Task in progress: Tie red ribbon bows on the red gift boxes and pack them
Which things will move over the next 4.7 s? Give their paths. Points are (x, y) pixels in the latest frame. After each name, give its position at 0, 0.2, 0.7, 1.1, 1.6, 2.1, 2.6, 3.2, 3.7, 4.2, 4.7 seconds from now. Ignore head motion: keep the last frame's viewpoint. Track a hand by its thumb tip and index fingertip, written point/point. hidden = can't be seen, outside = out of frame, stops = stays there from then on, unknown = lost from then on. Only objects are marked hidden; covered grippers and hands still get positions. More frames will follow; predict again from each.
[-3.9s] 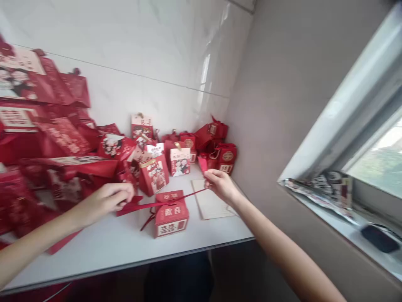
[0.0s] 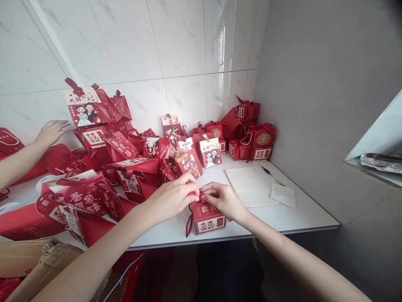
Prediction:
red satin ribbon: (200, 195) (200, 195) (197, 197) (197, 198) (200, 197) (201, 195) (204, 199) (203, 198) (203, 201) (208, 204) (205, 201)
left hand: (197, 195)/(195, 201) (199, 190)/(201, 198) (200, 191)/(199, 192) (199, 188)/(199, 191) (197, 201)/(199, 203) (204, 198)/(207, 200) (202, 192)/(207, 202) (200, 192)/(206, 195) (191, 194)/(193, 201) (193, 209)/(196, 216) (196, 210)/(194, 214)
right hand: (202, 196)/(199, 192) (201, 199)/(197, 202) (200, 198)/(201, 194) (202, 199)/(204, 187) (204, 195)/(204, 189) (205, 195)/(204, 193) (207, 194)/(205, 196) (210, 200)/(209, 203) (224, 199)/(221, 205) (225, 201)/(221, 207) (209, 193)/(209, 193)

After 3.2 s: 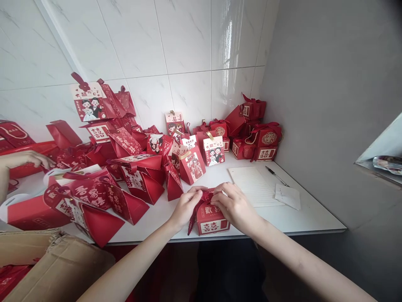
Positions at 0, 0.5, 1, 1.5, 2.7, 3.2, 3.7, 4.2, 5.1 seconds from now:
red satin ribbon: (207, 195) (206, 199) (211, 202) (209, 199) (216, 204) (214, 202) (214, 203) (216, 199) (213, 201)
left hand: (203, 190)/(209, 193) (194, 192)/(196, 198) (197, 206)/(199, 213) (199, 207)/(197, 211) (209, 201)/(210, 206) (206, 201)/(218, 192) (208, 199)/(211, 189) (210, 197)/(210, 191) (211, 196)/(211, 194)
right hand: (214, 198)/(212, 201) (228, 197)/(224, 203) (228, 200)/(224, 205) (213, 191)/(212, 191) (226, 205)/(235, 211) (215, 180)/(215, 180) (216, 213)/(223, 212) (218, 195)/(220, 196) (212, 195)/(232, 209)

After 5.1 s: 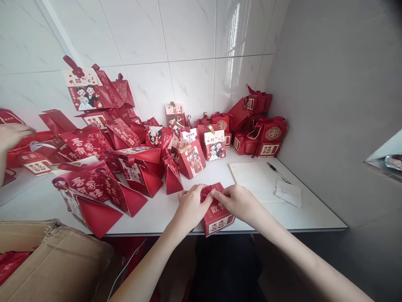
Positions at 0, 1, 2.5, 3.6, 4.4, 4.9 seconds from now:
red gift box with cream lettering: (217, 211) (214, 215) (211, 218) (213, 209) (212, 204) (214, 207)
red satin ribbon: (212, 196) (214, 200) (208, 201) (211, 200) (216, 202) (219, 204)
left hand: (210, 191)/(210, 189) (207, 191)/(209, 185) (193, 196)/(183, 213) (194, 199)/(192, 215) (200, 199)/(207, 197) (205, 201)/(210, 205)
right hand: (212, 190)/(232, 205) (224, 196)/(229, 204) (218, 204)/(238, 208) (224, 192)/(234, 204) (227, 191)/(233, 201) (232, 212)/(235, 206)

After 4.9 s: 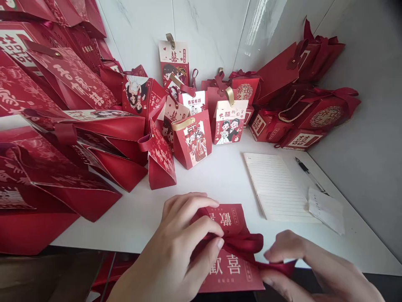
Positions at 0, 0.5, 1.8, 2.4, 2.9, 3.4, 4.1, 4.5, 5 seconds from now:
red gift box with cream lettering: (225, 247) (230, 266) (233, 268) (225, 249) (227, 246) (226, 239) (220, 258) (216, 241) (217, 239)
red satin ribbon: (236, 244) (230, 255) (233, 256) (227, 239) (223, 235) (223, 228) (217, 239) (214, 225) (216, 228)
left hand: (210, 234)/(217, 241) (198, 229)/(197, 241) (92, 221)/(92, 242) outside (192, 244)/(193, 227) (192, 239)/(188, 236) (174, 231)/(162, 249) (176, 230)/(186, 250) (182, 224)/(169, 243)

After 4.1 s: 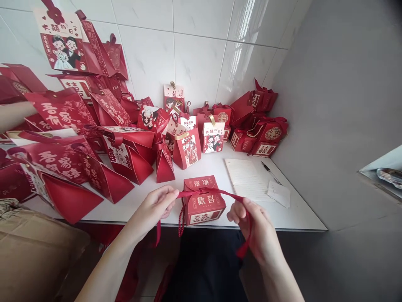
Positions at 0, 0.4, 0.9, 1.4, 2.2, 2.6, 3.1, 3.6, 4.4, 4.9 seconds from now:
red gift box with cream lettering: (203, 200) (203, 200) (203, 195) (203, 198) (204, 201) (201, 200) (195, 191) stops
red satin ribbon: (202, 191) (201, 191) (202, 190) (202, 196) (203, 204) (200, 198) (191, 187) (191, 188) (195, 184) (193, 179)
left hand: (179, 190)/(170, 204) (180, 190)/(185, 207) (182, 188)/(175, 201) (180, 194)/(170, 208) (181, 198)/(175, 219) (181, 195)/(172, 214) (184, 187)/(188, 183) (184, 187)/(189, 191) (194, 176)/(198, 183) (196, 173)/(199, 177)
right hand: (242, 196)/(242, 218) (234, 178)/(223, 195) (218, 190)/(228, 203) (223, 192)/(230, 204) (220, 195)/(230, 207) (220, 195)/(230, 208) (199, 187)/(190, 191) (200, 188)/(192, 188) (199, 189)/(193, 190) (198, 187)/(201, 181)

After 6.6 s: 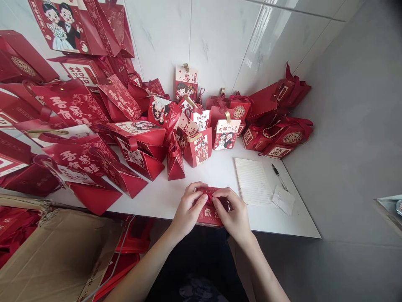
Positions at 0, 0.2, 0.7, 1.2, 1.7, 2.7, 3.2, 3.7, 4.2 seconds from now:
red satin ribbon: (210, 197) (210, 198) (210, 201) (210, 203) (209, 205) stops
left hand: (206, 193)/(211, 202) (204, 193)/(210, 202) (206, 192)/(208, 204) (200, 191)/(203, 207) (195, 207)/(199, 208) (198, 221)/(193, 227) (192, 214)/(190, 222) (202, 220)/(203, 208) (204, 211)/(207, 211)
right hand: (216, 198)/(213, 199) (215, 198)/(212, 201) (217, 209)/(213, 206) (221, 206)/(216, 204) (233, 209)/(226, 208) (217, 208)/(225, 220) (218, 210)/(226, 220) (219, 211)/(228, 220) (193, 179)/(201, 184)

